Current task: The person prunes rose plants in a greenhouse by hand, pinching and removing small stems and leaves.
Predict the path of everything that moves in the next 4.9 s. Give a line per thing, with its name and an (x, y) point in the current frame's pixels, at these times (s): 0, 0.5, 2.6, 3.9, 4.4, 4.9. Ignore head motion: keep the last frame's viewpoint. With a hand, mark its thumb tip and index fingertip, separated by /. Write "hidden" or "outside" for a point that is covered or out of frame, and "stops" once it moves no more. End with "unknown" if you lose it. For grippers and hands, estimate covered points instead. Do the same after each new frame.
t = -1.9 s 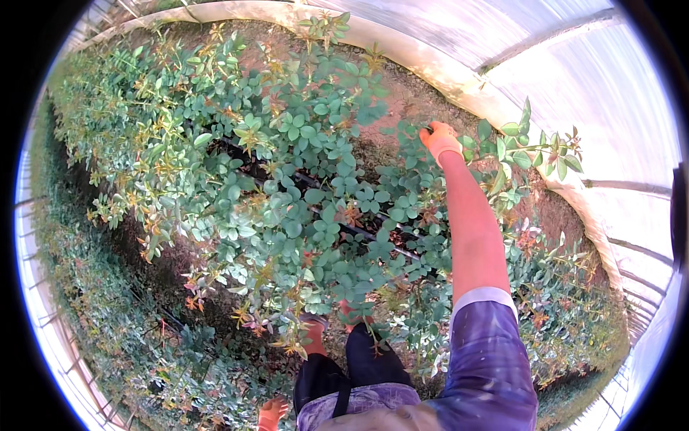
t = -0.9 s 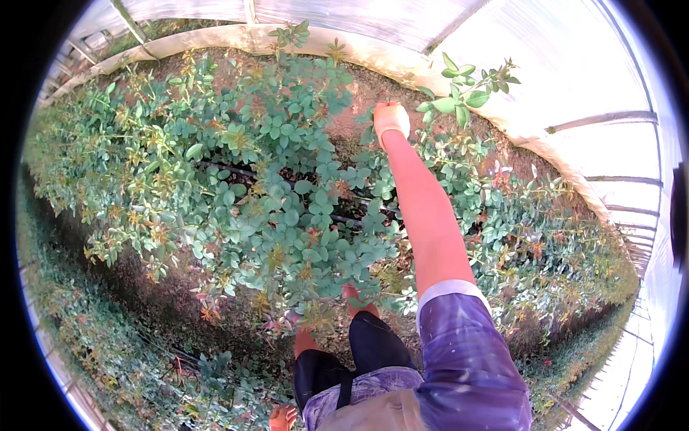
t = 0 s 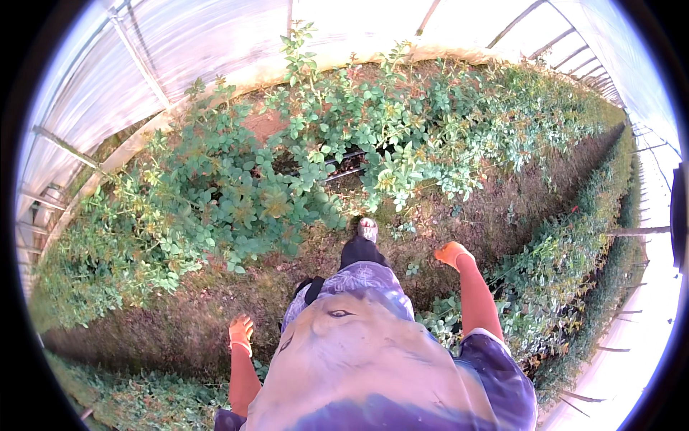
left hand: (249, 310)/(250, 308) (309, 332)/(305, 326) (267, 332)/(265, 329) (247, 255)/(251, 261) (242, 262)/(242, 265) (242, 279)/(244, 279)
right hand: (444, 255)/(447, 256) (447, 229)/(448, 232) (314, 256)/(308, 250) (268, 234)/(273, 230) (254, 231)/(257, 230) (252, 239)/(254, 236)

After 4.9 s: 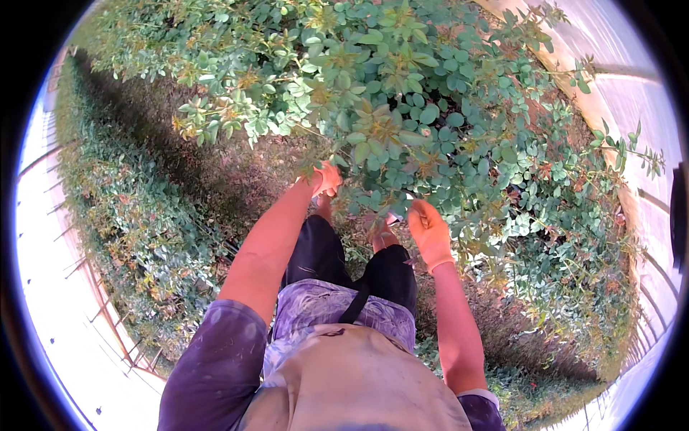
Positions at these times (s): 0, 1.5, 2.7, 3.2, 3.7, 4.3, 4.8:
left hand: (326, 185)/(326, 184) (338, 87)/(345, 88) (241, 187)/(245, 186) (232, 225)/(237, 225) (231, 213)/(235, 211) (226, 215)/(231, 214) (228, 209)/(233, 206)
right hand: (407, 214)/(408, 204) (333, 308)/(343, 298) (428, 77)/(435, 72) (412, 71)/(418, 70) (443, 66)/(454, 63) (436, 84)/(438, 77) (467, 59)/(475, 62)

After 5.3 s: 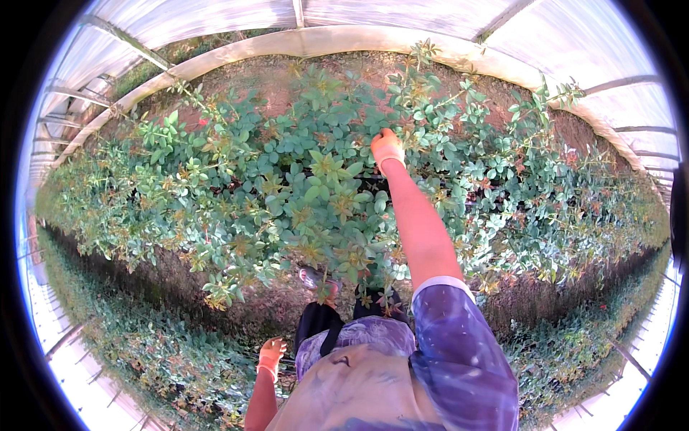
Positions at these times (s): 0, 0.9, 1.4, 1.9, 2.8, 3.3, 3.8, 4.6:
left hand: (280, 338)/(283, 336) (251, 323)/(254, 322) (220, 294)/(224, 293) (232, 308)/(236, 309) (247, 372)/(252, 373) (242, 353)/(246, 351) (240, 345)/(244, 343) (207, 212)/(213, 202)
right hand: (381, 137)/(386, 132) (382, 159)/(389, 152) (287, 166)/(293, 157) (296, 160)/(303, 161) (369, 116)/(371, 110) (365, 124)/(370, 124) (382, 103)/(384, 99) (245, 177)/(243, 159)

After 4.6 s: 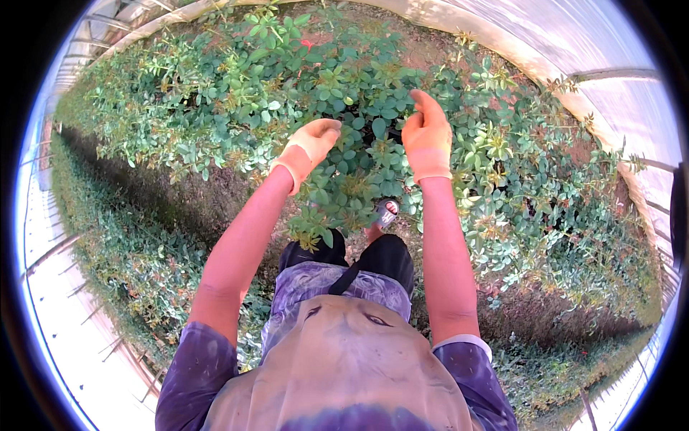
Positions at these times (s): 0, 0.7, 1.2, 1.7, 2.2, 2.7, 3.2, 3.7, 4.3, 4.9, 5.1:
left hand: (334, 134)/(337, 126) (340, 104)/(332, 104) (347, 99)/(344, 97) (337, 102)/(333, 101) (339, 93)/(339, 90) (338, 90)/(336, 85) (331, 84)/(326, 80) (330, 92)/(328, 87) (276, 103)/(286, 98) (298, 93)/(306, 85) (285, 92)/(295, 85)
right hand: (414, 115)/(415, 96) (363, 107)/(366, 102) (364, 106)/(376, 112) (372, 116)/(377, 118) (383, 127)/(393, 134) (402, 108)/(412, 112) (376, 128)/(382, 130) (372, 118)/(378, 119) (377, 129)/(383, 125) (370, 144)/(375, 137) (365, 123)/(377, 115)

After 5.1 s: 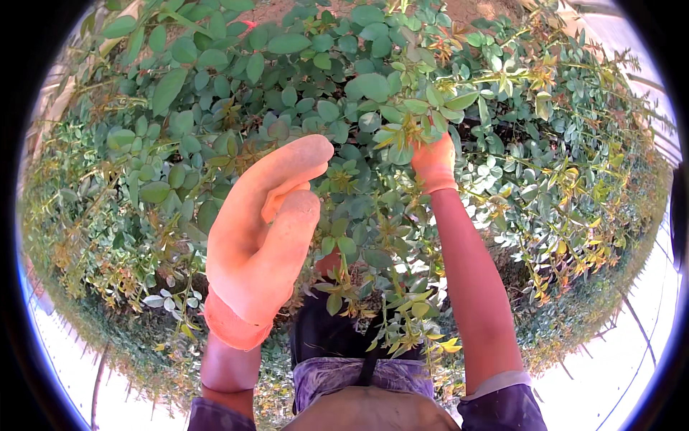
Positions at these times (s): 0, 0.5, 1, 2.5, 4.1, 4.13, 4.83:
left hand: (303, 197)/(309, 150) (322, 201)/(322, 156) (388, 114)/(392, 107) (413, 102)/(388, 92) (376, 30)/(365, 26) (364, 27)/(356, 27) (321, 85)/(313, 80)
right hand: (405, 133)/(417, 114) (412, 121)/(419, 100) (420, 148)/(427, 127) (418, 151)/(419, 126) (408, 153)/(411, 122) (407, 151)/(409, 119) (399, 135)/(409, 96)

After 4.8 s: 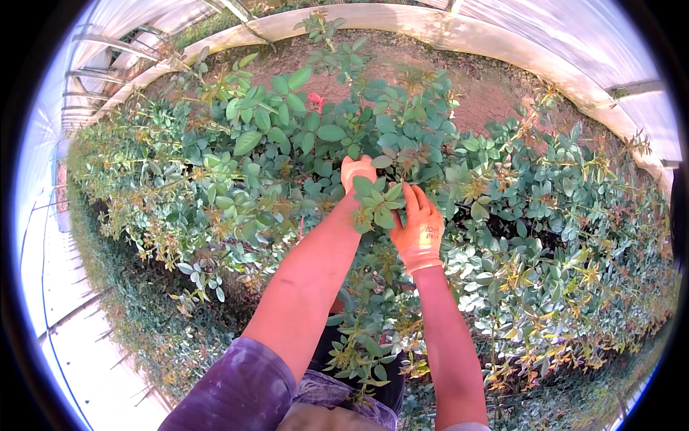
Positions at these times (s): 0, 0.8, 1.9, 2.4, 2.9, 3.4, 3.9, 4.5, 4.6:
left hand: (368, 160)/(364, 154) (382, 170)/(376, 160) (373, 153)/(367, 153) (382, 146)/(381, 153) (369, 167)/(365, 169) (369, 89)/(362, 105) (361, 96)/(364, 108) (318, 165)/(314, 128) (274, 212)/(267, 175)
right hand: (397, 214)/(408, 187) (412, 274)/(422, 251) (426, 268)/(433, 247) (428, 275)/(437, 251) (422, 286)/(430, 257) (452, 320)/(467, 294) (493, 226)/(500, 209) (442, 136)/(447, 130) (442, 133)/(445, 128)

